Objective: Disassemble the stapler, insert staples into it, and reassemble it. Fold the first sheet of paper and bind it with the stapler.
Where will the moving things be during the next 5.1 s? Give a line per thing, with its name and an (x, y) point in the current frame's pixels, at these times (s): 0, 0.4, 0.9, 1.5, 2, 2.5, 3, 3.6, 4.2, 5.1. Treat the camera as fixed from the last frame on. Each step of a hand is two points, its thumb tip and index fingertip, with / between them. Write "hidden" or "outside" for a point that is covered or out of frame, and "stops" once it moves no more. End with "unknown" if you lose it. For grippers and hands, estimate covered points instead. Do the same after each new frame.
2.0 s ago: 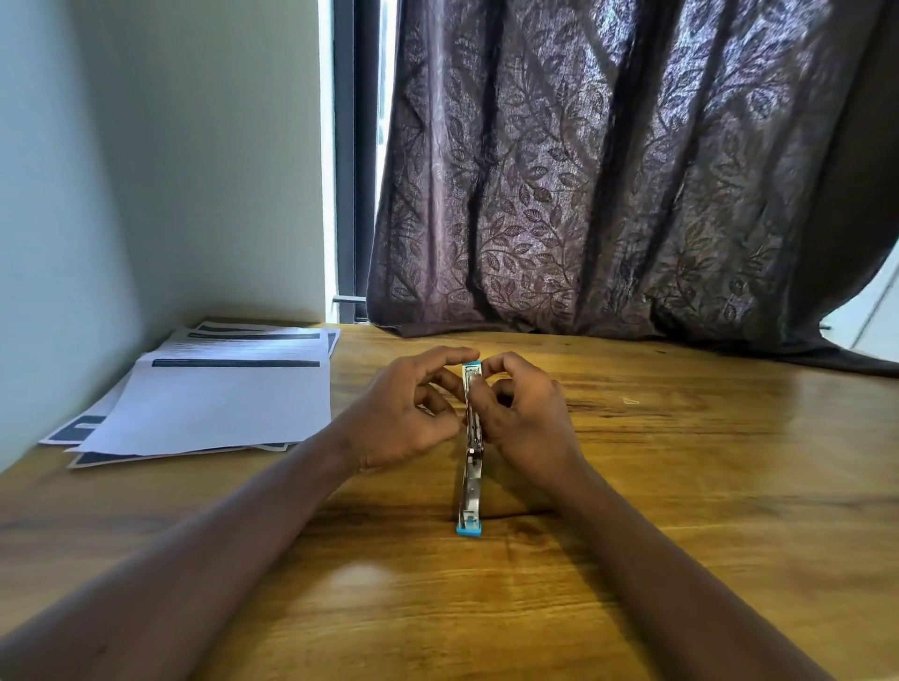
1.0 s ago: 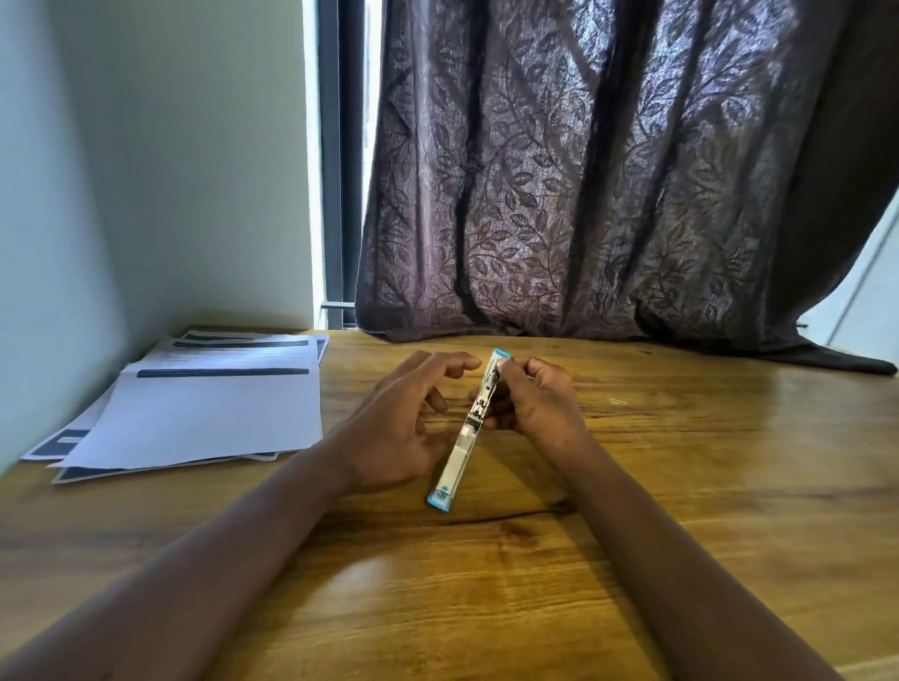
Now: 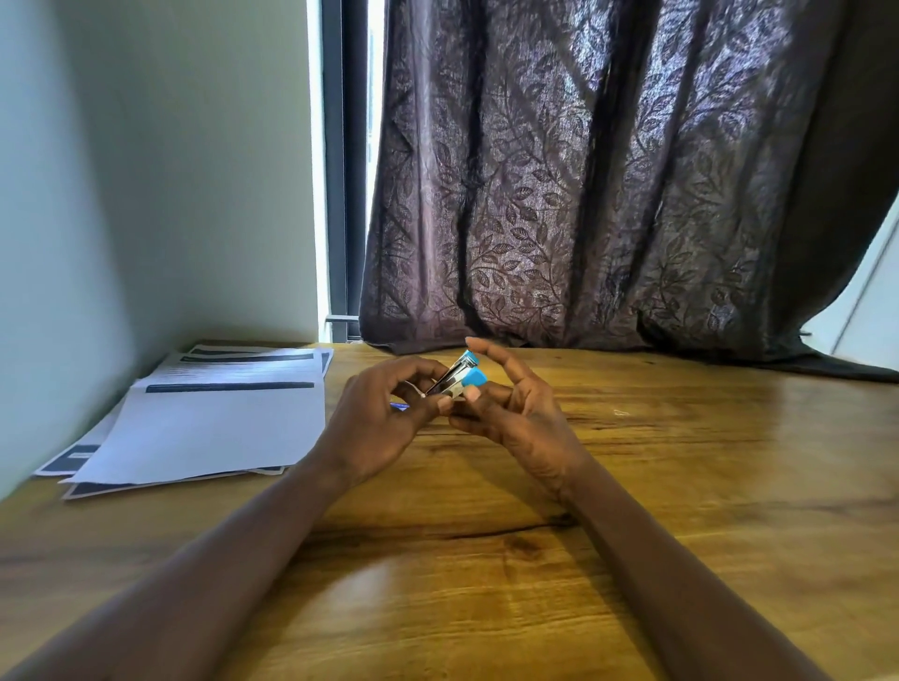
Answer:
small metal stapler with blue tips: (454, 382) (446, 382) (448, 411) (458, 450) stops
white sheet printed 'Desk Lamp': (214, 417) (214, 417) (214, 417) (214, 417) (214, 417) (192, 416) (197, 383) (301, 424) (379, 313) (356, 420)
left hand: (446, 398)/(448, 370) (444, 396)/(446, 366) (463, 423)/(449, 407) (403, 393)/(380, 379) (260, 439)/(223, 378) (262, 446)/(238, 399) (236, 400)/(205, 356) (245, 394)/(235, 338) (284, 322)/(279, 318) (285, 367)/(279, 331)
right hand: (463, 392)/(465, 347) (468, 393)/(465, 355) (474, 393)/(470, 382) (464, 409)/(464, 409) (337, 367)/(347, 375) (299, 377)/(331, 373) (304, 346)/(320, 329) (389, 388)/(397, 344) (457, 322)/(470, 312) (418, 385)/(432, 329)

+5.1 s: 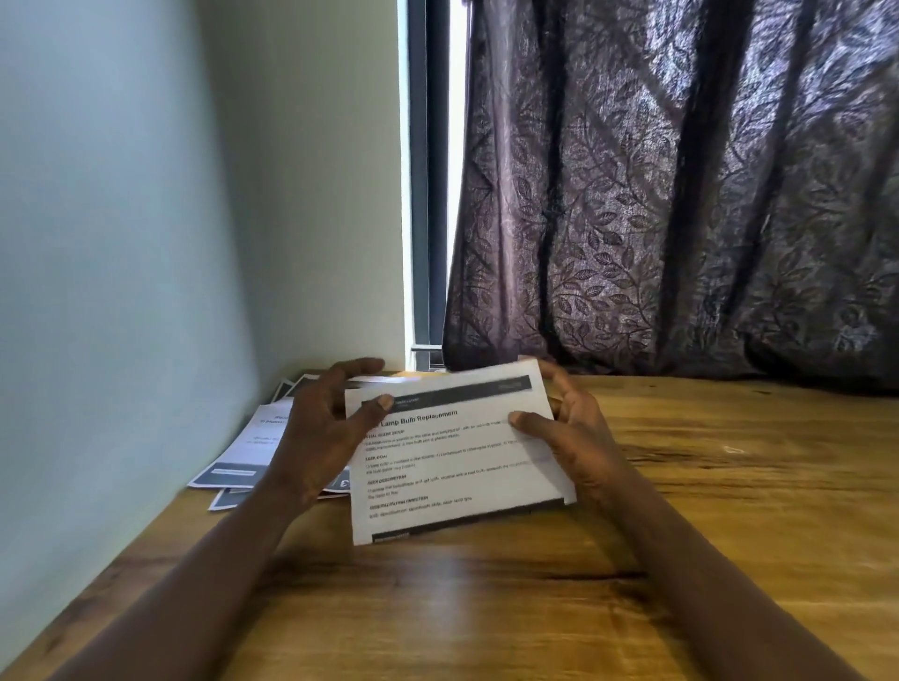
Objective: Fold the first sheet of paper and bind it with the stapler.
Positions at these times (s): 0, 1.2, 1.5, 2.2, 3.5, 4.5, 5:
small metal stapler with blue tips: (560, 484) (560, 484) (560, 484) (560, 484) (587, 460) (440, 426) (434, 420)
white sheet printed 'Desk Lamp': (457, 452) (459, 556) (452, 558) (424, 596) (523, 598) (511, 517) (505, 516)
left hand: (385, 398)/(380, 364) (458, 500)/(445, 444) (472, 559)/(451, 480) (451, 610)/(420, 493) (586, 467)/(549, 448) (464, 432)/(451, 425) (458, 440)/(441, 408)
right hand: (508, 416)/(521, 360) (484, 471)/(465, 447) (487, 475)/(466, 448) (422, 494)/(452, 469) (476, 510)/(511, 467) (529, 456)/(527, 450) (522, 448)/(524, 440)

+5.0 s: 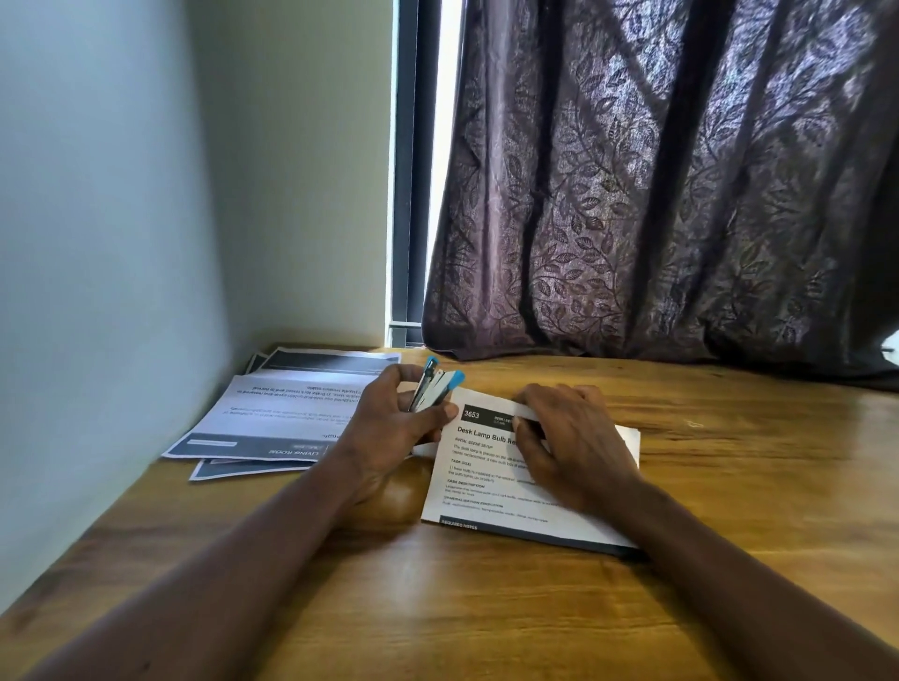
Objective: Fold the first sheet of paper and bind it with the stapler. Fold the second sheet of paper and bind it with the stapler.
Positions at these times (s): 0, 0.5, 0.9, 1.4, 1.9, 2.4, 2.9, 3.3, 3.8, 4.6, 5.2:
small metal stapler with blue tips: (433, 389) (439, 387) (433, 421) (439, 418) (433, 424) (430, 425) (431, 423) (414, 415) (400, 440) stops
white sheet printed 'Desk Lamp': (520, 473) (528, 486) (535, 486) (533, 491) (528, 494) (527, 496) (525, 497) (521, 498) (526, 493) (584, 412) (580, 394)
left hand: (453, 410)/(434, 379) (451, 399)/(446, 378) (452, 428)/(449, 416) (454, 429)/(448, 415) (452, 438)/(448, 421) (448, 441)/(443, 423) (448, 437)/(444, 416) (428, 424)/(411, 399) (461, 407)/(455, 398) (524, 463)/(497, 395) (528, 512)/(518, 434)
right hand: (516, 418)/(516, 411) (490, 401)/(493, 407) (477, 419)/(480, 407) (472, 421)/(473, 412) (470, 423)/(471, 416) (454, 445)/(455, 413) (462, 436)/(458, 396) (472, 426)/(466, 415) (483, 409)/(485, 407) (650, 395)/(653, 401) (637, 385)/(650, 386)

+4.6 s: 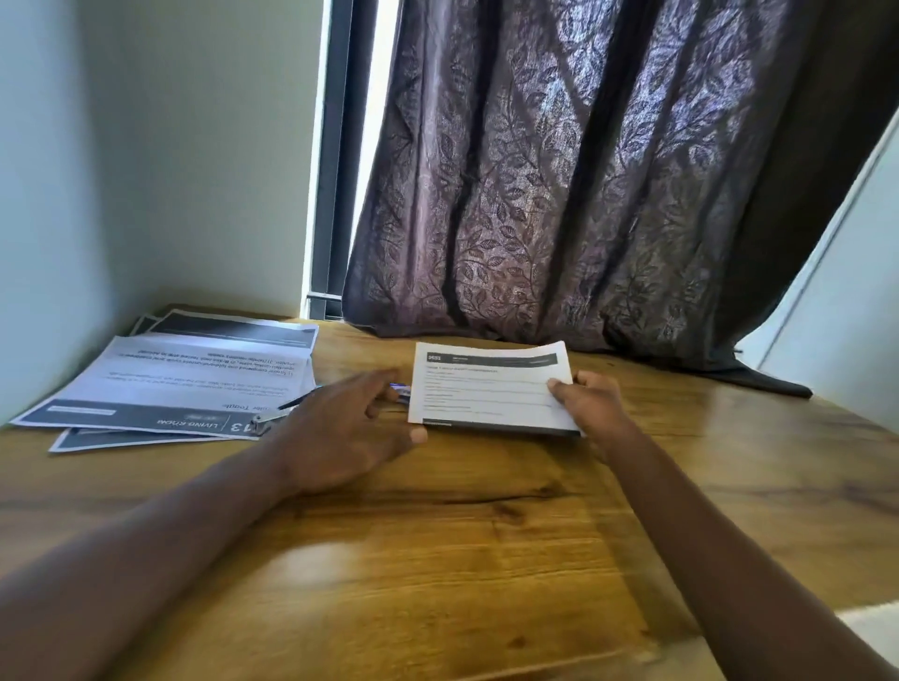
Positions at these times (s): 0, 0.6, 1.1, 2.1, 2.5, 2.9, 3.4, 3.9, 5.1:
white sheet printed 'Desk Lamp': (492, 389) (491, 374) (512, 376) stops
white sheet printed '2713 Stroller Toggle': (190, 376) (190, 376) (190, 376) (190, 376) (177, 366) (175, 374) (235, 353) (317, 237) (365, 322)
left hand: (429, 433)/(410, 369) (430, 480)/(428, 408) (411, 390)/(404, 378) (270, 381)/(226, 346) (271, 378)/(227, 345) (273, 371)/(227, 337) (279, 352)/(235, 325) (300, 315)/(272, 358) (317, 389)/(332, 354)
right hand: (551, 377)/(553, 382) (542, 368)/(554, 370) (468, 359)/(468, 338) (324, 360)/(314, 363) (275, 360)/(321, 344) (284, 360)/(317, 348) (340, 336)/(337, 322) (385, 311)/(400, 293) (416, 330)/(411, 331)

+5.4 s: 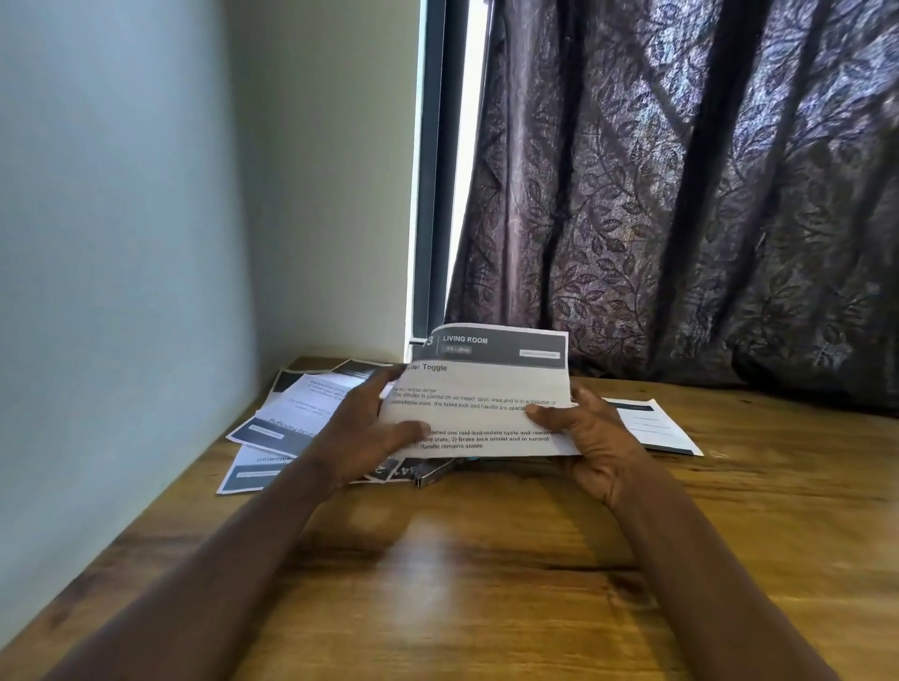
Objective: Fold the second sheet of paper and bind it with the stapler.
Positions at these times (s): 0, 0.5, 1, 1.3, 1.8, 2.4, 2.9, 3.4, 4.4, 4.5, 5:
white sheet printed '2713 Stroller Toggle': (482, 395) (470, 400) (475, 446) (472, 461) (546, 536) (564, 531) (561, 535) (547, 529) (544, 534) (537, 527) (538, 526)
left hand: (430, 429)/(417, 373) (411, 385)/(405, 369) (415, 398)/(411, 354) (411, 388)/(412, 375) (482, 470)/(492, 459) (630, 535)/(603, 472) (568, 582)/(523, 468) (569, 588)/(519, 469) (567, 556)/(531, 451) (558, 529)/(531, 432) (478, 446)/(490, 430)
right hand: (519, 414)/(534, 381) (518, 417)/(520, 393) (523, 399)/(529, 368) (516, 403)/(523, 386) (584, 469)/(571, 456) (591, 486)/(593, 446) (597, 481)/(591, 444) (563, 493)/(586, 455) (527, 467)/(550, 462) (528, 460)/(554, 461) (529, 443)/(548, 438)

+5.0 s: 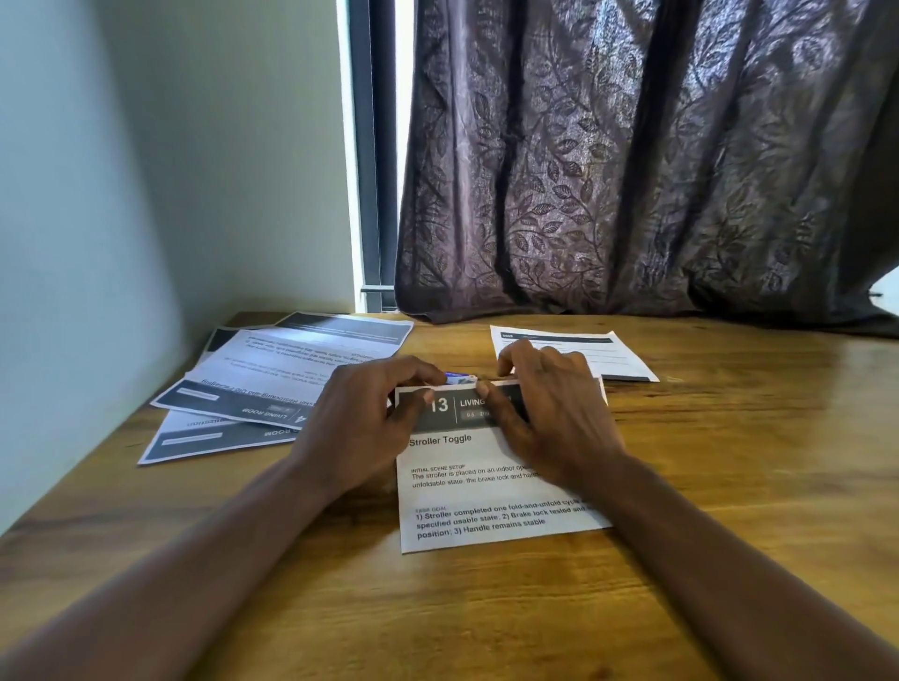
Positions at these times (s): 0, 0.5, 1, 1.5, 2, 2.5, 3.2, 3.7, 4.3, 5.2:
small metal stapler with blue tips: (392, 400) (392, 400) (395, 388) (403, 366) (412, 375) (421, 388) (428, 390) (429, 394) (385, 417) hidden
white sheet printed '2713 Stroller Toggle': (494, 465) (510, 466) (509, 468) (522, 461) (527, 461) (527, 463) (520, 475) (521, 477) (512, 476) (539, 332)
left hand: (429, 390)/(441, 372) (410, 363)/(403, 349) (402, 389)/(385, 367) (396, 366)/(388, 315) (405, 367)/(410, 331) (415, 379)/(420, 345) (429, 382)/(437, 350) (432, 384)/(436, 353) (413, 403)/(401, 395) (445, 343)/(451, 360)
right hand: (482, 382)/(502, 375) (469, 404)/(474, 399) (462, 409)/(464, 399) (475, 401)/(476, 396) (468, 401)/(469, 397) (463, 406)/(467, 402) (433, 431)/(450, 408) (430, 442)/(448, 412) (450, 413)/(453, 410) (639, 338)/(676, 321)

